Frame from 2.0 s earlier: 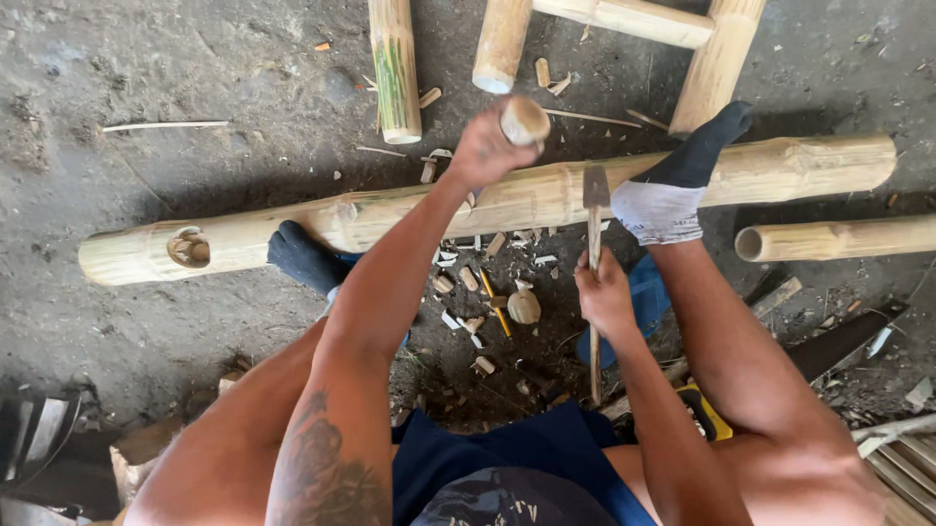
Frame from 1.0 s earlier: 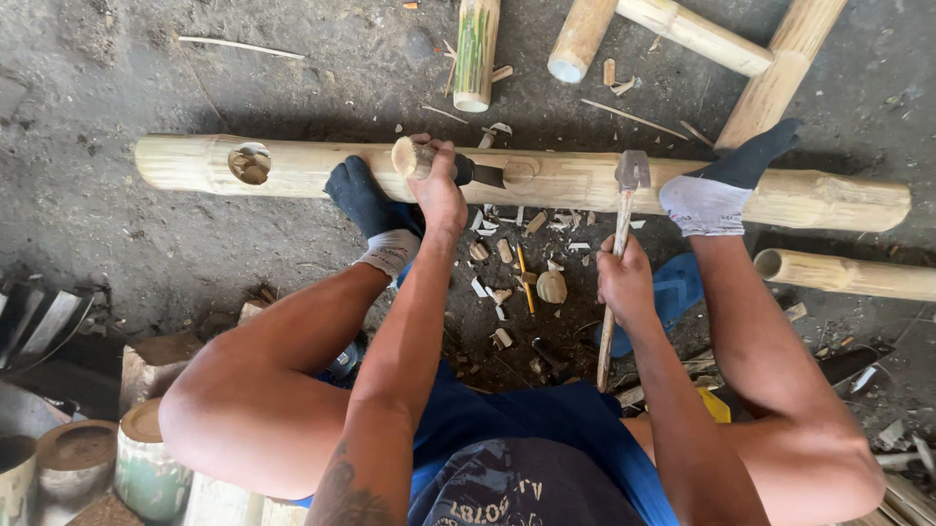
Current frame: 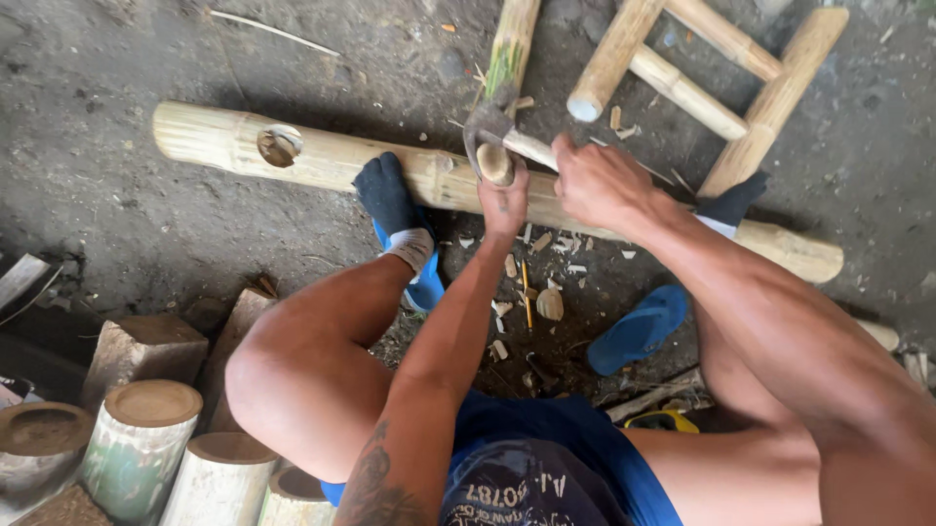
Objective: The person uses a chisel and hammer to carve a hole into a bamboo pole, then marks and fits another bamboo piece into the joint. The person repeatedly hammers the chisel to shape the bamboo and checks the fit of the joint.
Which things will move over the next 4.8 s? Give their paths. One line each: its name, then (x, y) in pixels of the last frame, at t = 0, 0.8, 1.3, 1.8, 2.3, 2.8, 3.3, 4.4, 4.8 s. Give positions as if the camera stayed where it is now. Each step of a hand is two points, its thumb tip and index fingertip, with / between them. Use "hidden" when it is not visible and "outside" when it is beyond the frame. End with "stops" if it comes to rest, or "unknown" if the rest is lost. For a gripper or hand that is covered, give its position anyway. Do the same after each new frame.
wooden-handled chisel: (497, 169) (501, 169) (498, 176) (496, 178) (506, 168) (522, 184) (538, 197) (557, 101) (638, 129)
claw hammer with wooden handle: (538, 150) (552, 62) (496, 19) (475, 72) (591, 179) (583, 153) (584, 153) (618, 182) (686, 249)
left hand: (522, 158)/(514, 151) (526, 169)/(519, 156) (525, 178)/(515, 164) (526, 177)/(518, 161) (516, 154)/(511, 148) (528, 172)/(520, 166) (548, 192)/(543, 182) (548, 68)/(531, 55) (663, 137)/(663, 104)
right hand: (561, 176)/(563, 151) (556, 106)/(549, 76) (535, 97)/(550, 71) (543, 138)/(545, 119) (606, 218)/(616, 202) (583, 173)/(594, 169) (584, 176)/(595, 173) (604, 182)/(610, 184) (667, 251)/(674, 252)

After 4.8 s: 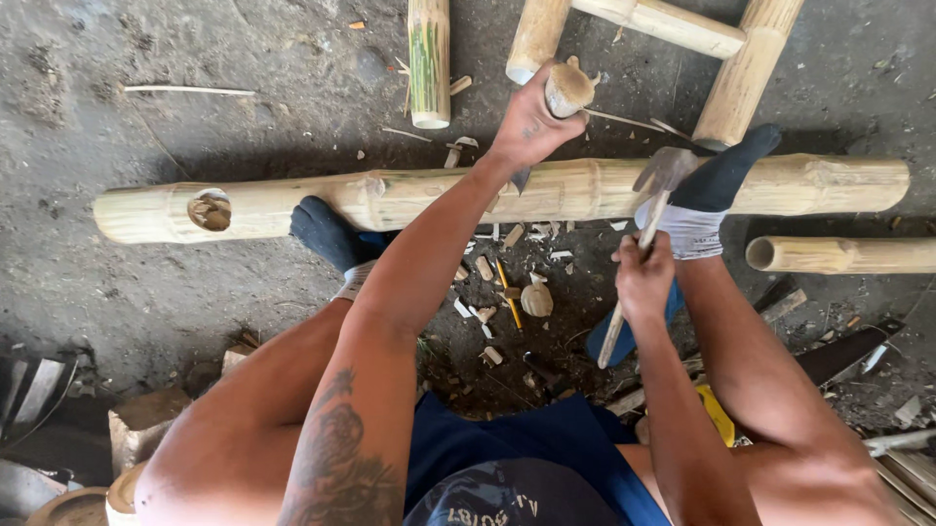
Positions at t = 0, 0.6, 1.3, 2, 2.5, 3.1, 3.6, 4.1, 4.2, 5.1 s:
wooden-handled chisel: (553, 114) (592, 149) (605, 169) (594, 176) (586, 178) (530, 200) (520, 118) (517, 114) (538, 133) (576, 165)
claw hammer with wooden handle: (648, 234) (771, 230) (732, 259) (754, 218) (787, 228) (649, 240) (648, 257) (663, 248) (693, 226) (651, 200)
left hand: (582, 118)/(576, 76) (608, 179)/(628, 117) (612, 199)/(620, 156) (597, 204)/(608, 165) (591, 205)/(600, 158) (548, 248)/(574, 215) (560, 116)/(546, 82) (561, 112)/(539, 78) (576, 128)/(554, 88) (591, 195)/(600, 151)
right hand: (627, 240)/(635, 239) (733, 243)/(752, 233) (722, 228)/(732, 207) (729, 249)/(738, 232) (756, 224)/(758, 212) (631, 257)/(636, 253) (628, 273)/(632, 265) (643, 262)/(648, 258) (671, 244)/(675, 241) (661, 215)/(670, 204)

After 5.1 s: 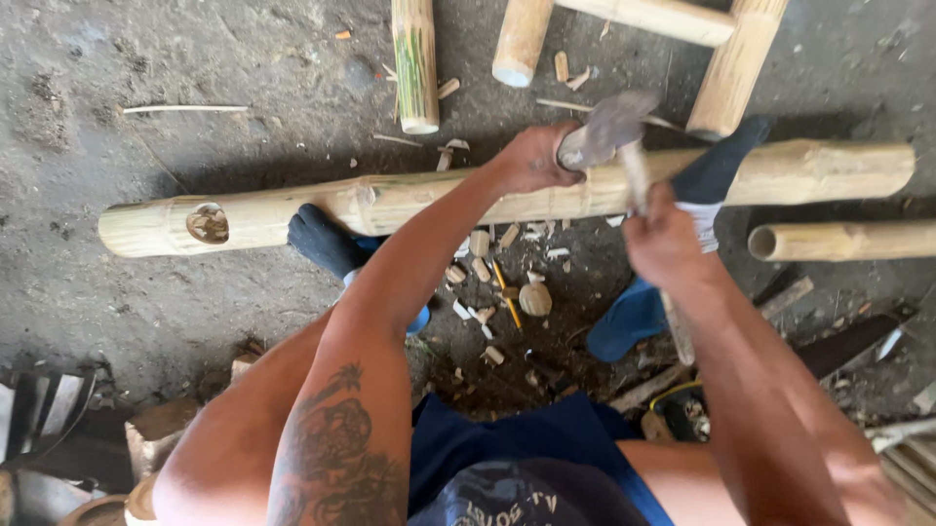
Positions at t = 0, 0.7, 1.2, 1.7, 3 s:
wooden-handled chisel: (560, 153) (546, 169) (558, 150) (575, 183) (561, 191)
claw hammer with wooden handle: (638, 183) (619, 229) (680, 247) (823, 275) (872, 263)
left hand: (578, 183)/(583, 137) (582, 206)/(601, 146) (580, 171)/(581, 125) (577, 211)/(606, 145) (563, 222)/(580, 168)
right hand: (649, 197)/(658, 185) (610, 245)/(612, 240) (653, 271)/(662, 263) (770, 269)/(817, 257) (854, 266)/(813, 259)

